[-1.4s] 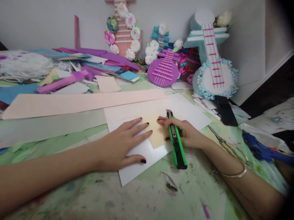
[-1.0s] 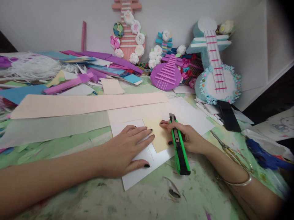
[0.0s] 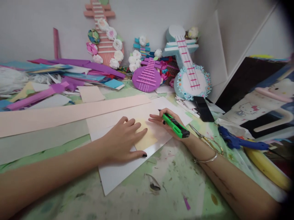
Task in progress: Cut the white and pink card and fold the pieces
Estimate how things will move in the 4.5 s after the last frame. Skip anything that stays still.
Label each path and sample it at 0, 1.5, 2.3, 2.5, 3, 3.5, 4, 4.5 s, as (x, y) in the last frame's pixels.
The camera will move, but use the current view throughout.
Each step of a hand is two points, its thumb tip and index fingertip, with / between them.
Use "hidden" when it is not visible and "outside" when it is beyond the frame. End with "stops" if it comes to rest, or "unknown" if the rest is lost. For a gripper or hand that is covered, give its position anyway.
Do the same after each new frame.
green utility knife: (174, 124) (166, 106) (167, 119) stops
left hand: (146, 154)/(146, 133) (148, 142)/(144, 124) stops
right hand: (162, 124)/(162, 117) (157, 101)/(151, 104) (148, 116)/(146, 113) stops

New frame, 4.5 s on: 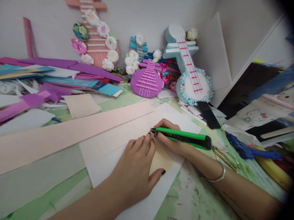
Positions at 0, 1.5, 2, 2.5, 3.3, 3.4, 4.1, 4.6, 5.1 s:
green utility knife: (182, 137) (184, 138) (185, 138) (186, 138) (187, 140) (187, 139) (189, 140) stops
right hand: (158, 134)/(156, 131) (159, 135)/(157, 132) (160, 136)/(158, 133) (160, 136)/(159, 133) (161, 137)/(160, 135) (161, 138)/(159, 135) (162, 139)/(161, 136) stops

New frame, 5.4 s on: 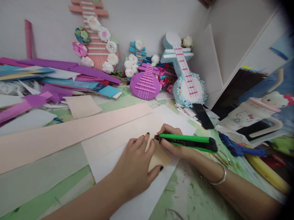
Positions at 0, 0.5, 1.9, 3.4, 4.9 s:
green utility knife: (187, 141) (187, 142) (189, 145) (189, 148) (193, 154)
right hand: (162, 141)/(160, 137) (162, 142)/(161, 139) (163, 143)/(163, 140) (163, 144)/(162, 141) (167, 148)/(165, 144)

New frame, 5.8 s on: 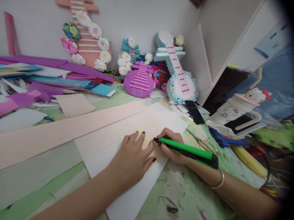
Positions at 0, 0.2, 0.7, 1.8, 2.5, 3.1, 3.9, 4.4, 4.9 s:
green utility knife: (186, 150) (187, 151) (189, 152) (193, 158) (195, 161) (199, 163) (202, 166) (203, 166) (205, 167)
right hand: (162, 145)/(160, 142) (162, 146)/(161, 143) (164, 146)/(162, 144) (167, 150)/(165, 147) (168, 152)/(166, 149) (169, 154)/(167, 151) (172, 156)/(169, 153) (173, 156)/(171, 154) (174, 158)/(172, 155)

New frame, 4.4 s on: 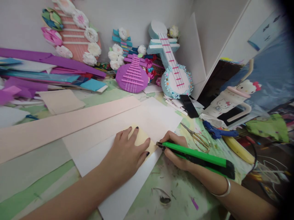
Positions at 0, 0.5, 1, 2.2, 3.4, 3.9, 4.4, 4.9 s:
green utility knife: (195, 157) (196, 158) (197, 157) (150, 105) (137, 112) stops
right hand: (166, 150)/(164, 147) (167, 152)/(165, 149) (168, 151)/(166, 149) (138, 113)/(137, 110) (124, 117)/(128, 120) (124, 118)/(129, 121) stops

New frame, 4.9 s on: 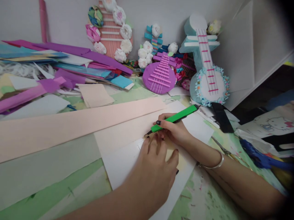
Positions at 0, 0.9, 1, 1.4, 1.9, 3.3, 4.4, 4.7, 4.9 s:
green utility knife: (173, 119) (174, 118) (175, 118) (175, 118) (176, 117) (178, 115) (180, 114) stops
right hand: (157, 122)/(161, 127) (159, 122)/(164, 126) (159, 122)/(165, 125) (159, 122)/(164, 126) (160, 121)/(165, 125) (163, 119)/(168, 123) (165, 118)/(170, 123) stops

